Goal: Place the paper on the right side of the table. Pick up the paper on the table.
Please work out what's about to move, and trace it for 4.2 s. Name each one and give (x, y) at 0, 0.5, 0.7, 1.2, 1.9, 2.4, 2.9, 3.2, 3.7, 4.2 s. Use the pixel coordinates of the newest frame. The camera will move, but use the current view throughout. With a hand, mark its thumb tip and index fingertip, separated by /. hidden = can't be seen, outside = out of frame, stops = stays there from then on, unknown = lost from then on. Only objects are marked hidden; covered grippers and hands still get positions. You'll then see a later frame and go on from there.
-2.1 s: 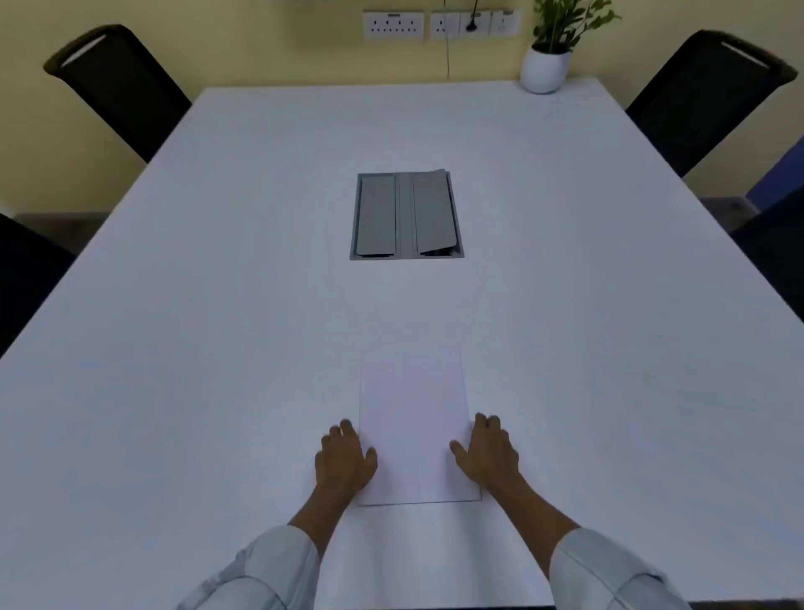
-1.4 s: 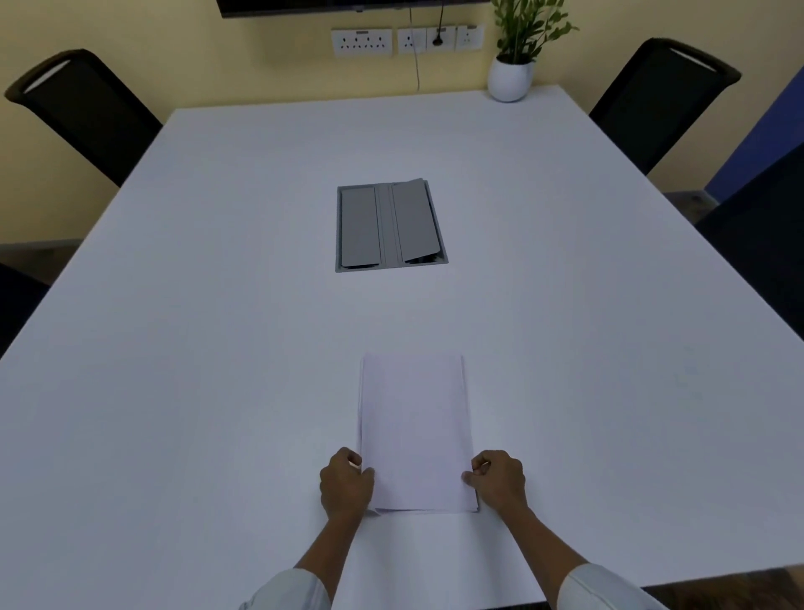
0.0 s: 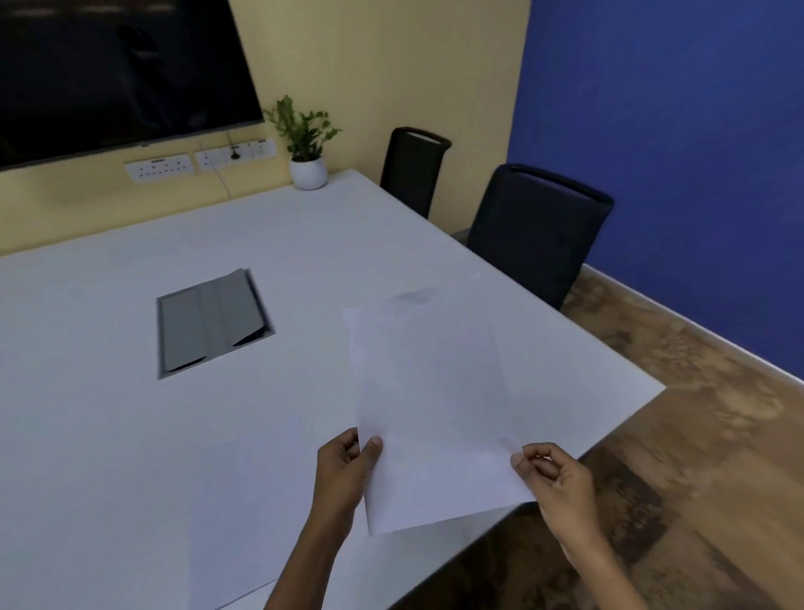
white paper sheet: (433, 409) (663, 328) (710, 283) (713, 176) (554, 133) (446, 106) (360, 147) (351, 194) (353, 218) (348, 218)
left hand: (379, 443)/(386, 434) (611, 353)/(616, 351) (660, 302)/(668, 302) (681, 190)/(687, 188) (554, 144)/(555, 141) (455, 120)/(456, 117) (387, 155)/(379, 151) (377, 192)/(366, 194) (378, 213)/(368, 217) (377, 204)/(364, 211)
right hand: (513, 464)/(517, 463) (755, 392)/(762, 391) (789, 336)/(794, 337) (771, 209)/(769, 208) (594, 136)/(594, 133) (479, 104)/(477, 100) (384, 129)/(377, 127) (368, 171)/(359, 173) (369, 197)/(358, 201) (368, 192)/(354, 195)

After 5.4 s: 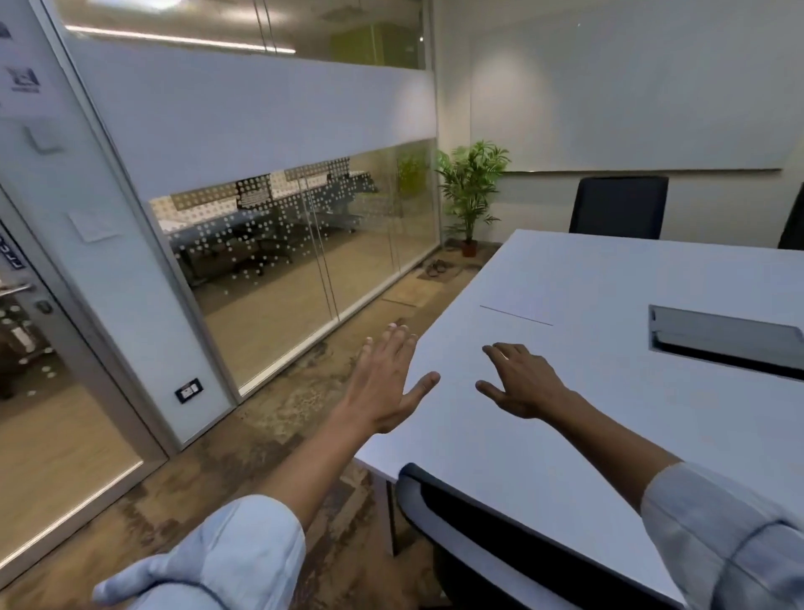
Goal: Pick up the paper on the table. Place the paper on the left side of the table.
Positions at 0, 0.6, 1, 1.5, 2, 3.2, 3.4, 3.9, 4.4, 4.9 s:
white paper sheet: (524, 302) (524, 302) (524, 302) (524, 302) (524, 302) (517, 307) (511, 306) (426, 277) (351, 295) (353, 402)
left hand: (435, 371)/(413, 330) (341, 320)/(345, 308) (376, 303)/(384, 293) (438, 294)/(452, 285) (485, 297)/(502, 294) (511, 281)/(527, 282) (510, 279)/(520, 287) (435, 257)/(455, 248) (378, 280)/(385, 275) (376, 358)/(393, 346)
right hand: (478, 380)/(488, 345) (406, 344)/(418, 322) (418, 327)/(436, 312) (466, 306)/(485, 299) (500, 304)/(510, 313) (503, 294)/(503, 297) (491, 289)/(490, 296) (393, 273)/(393, 277) (309, 296)/(307, 294) (271, 423)/(273, 428)

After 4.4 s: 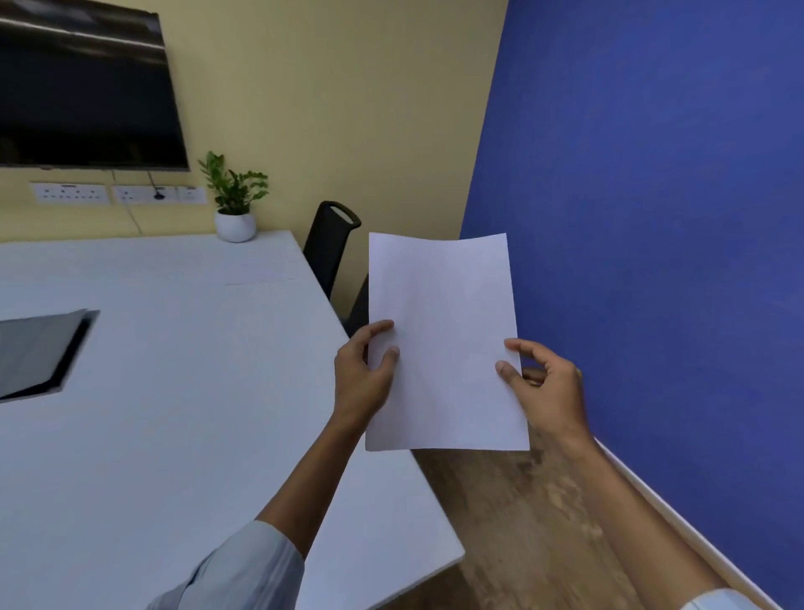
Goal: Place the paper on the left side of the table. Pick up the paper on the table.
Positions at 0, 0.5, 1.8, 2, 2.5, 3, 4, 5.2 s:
white paper sheet: (445, 342) (484, 270) (288, 305) (286, 342) (282, 383) (280, 389) stops
left hand: (394, 349)/(393, 325) (462, 278)/(456, 258) (317, 306)/(295, 303) (316, 339)/(295, 343) (311, 378)/(287, 385) (324, 392)/(289, 402) (381, 341)/(342, 370) outside
right hand: (500, 365)/(505, 345) (531, 284)/(529, 268) (327, 275)/(306, 273) (316, 305)/(294, 308) (311, 345)/(283, 349) (314, 354)/(284, 355) (348, 347)/(307, 346) outside

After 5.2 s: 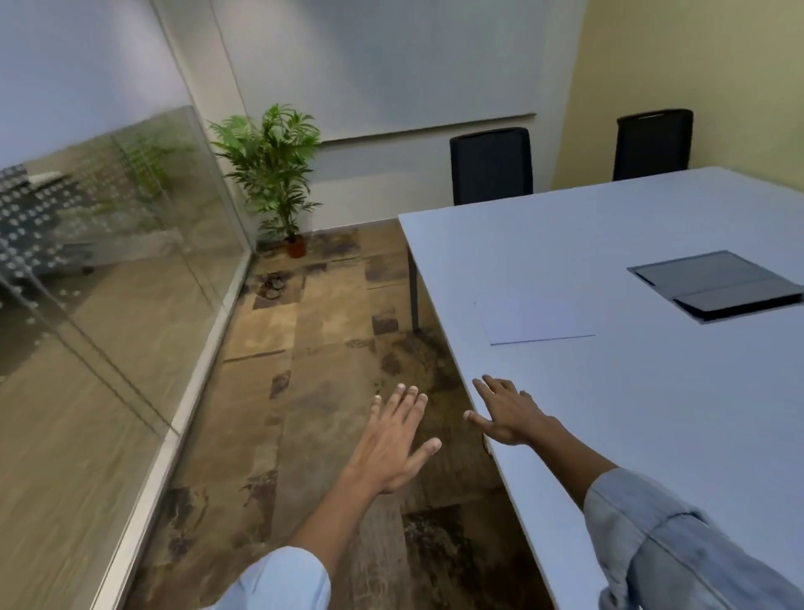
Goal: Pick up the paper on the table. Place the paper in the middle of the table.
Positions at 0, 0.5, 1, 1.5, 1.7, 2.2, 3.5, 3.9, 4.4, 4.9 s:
white paper sheet: (534, 317) (534, 317) (534, 317) (535, 309) (527, 278) (494, 213) (464, 90) (524, 82) (613, 76) (697, 105)
left hand: (438, 436)/(422, 390) (433, 324)/(439, 303) (474, 318)/(490, 308) (491, 294)/(506, 292) (508, 257)/(522, 265) (488, 205)/(492, 205) (454, 90)/(455, 88) (516, 80)/(517, 79) (609, 69)/(610, 64) (696, 100)/(705, 99)
right hand: (466, 411)/(476, 378) (482, 338)/(505, 330) (524, 321)/(547, 339) (534, 308)/(542, 315) (530, 282)/(534, 287) (483, 212)/(488, 215) (463, 88)/(467, 88) (519, 84)/(525, 84) (603, 84)/(612, 82) (676, 108)/(683, 107)

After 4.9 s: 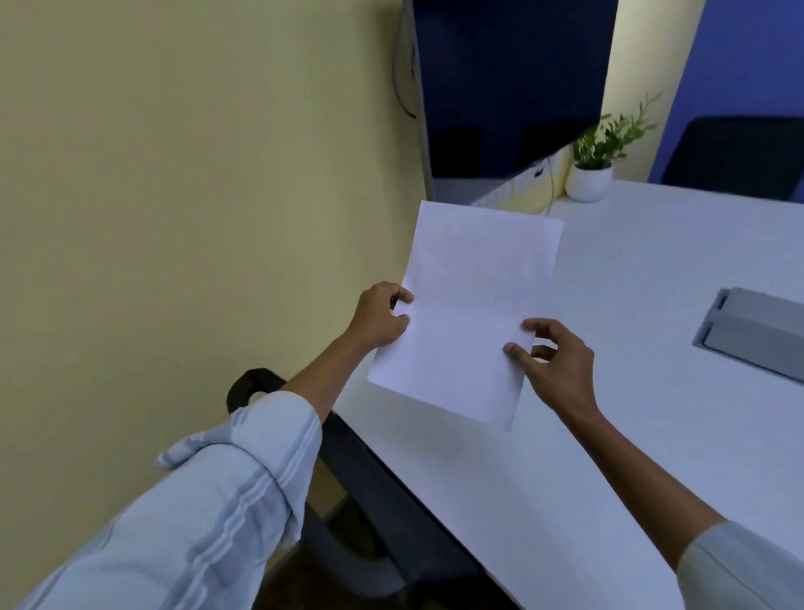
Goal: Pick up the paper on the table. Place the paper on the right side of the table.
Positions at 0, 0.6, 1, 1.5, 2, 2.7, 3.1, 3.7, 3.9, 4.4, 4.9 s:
white paper sheet: (465, 312) (463, 405) (458, 418) stops
left hand: (401, 319)/(408, 302) (427, 418)/(435, 386) (423, 426)/(436, 388) (426, 421)/(439, 379) (589, 423)/(603, 373) unknown
right hand: (509, 346)/(524, 328) (472, 441)/(495, 419) (462, 452)/(494, 428) (458, 455)/(499, 427) (641, 524)/(699, 506) unknown

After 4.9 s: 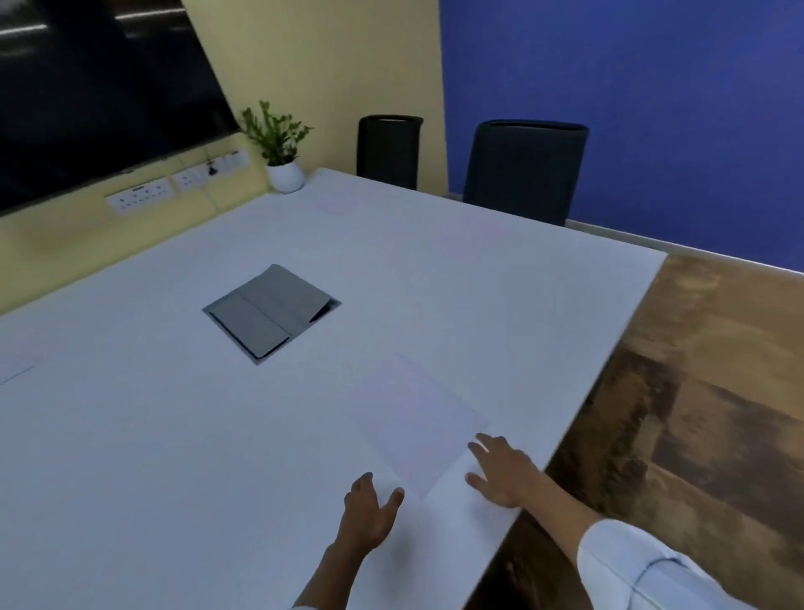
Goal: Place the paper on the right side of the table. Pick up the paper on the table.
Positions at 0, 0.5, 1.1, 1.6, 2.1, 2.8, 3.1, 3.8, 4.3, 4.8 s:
white paper sheet: (412, 421) (410, 416) (344, 406) outside hidden hidden outside outside outside outside
left hand: (400, 489)/(365, 476) (395, 428)/(395, 475) (337, 440)/(334, 438) outside unknown
right hand: (467, 470)/(472, 437) (438, 407)/(446, 389) (386, 406)/(373, 390) (79, 573)/(110, 590) unknown

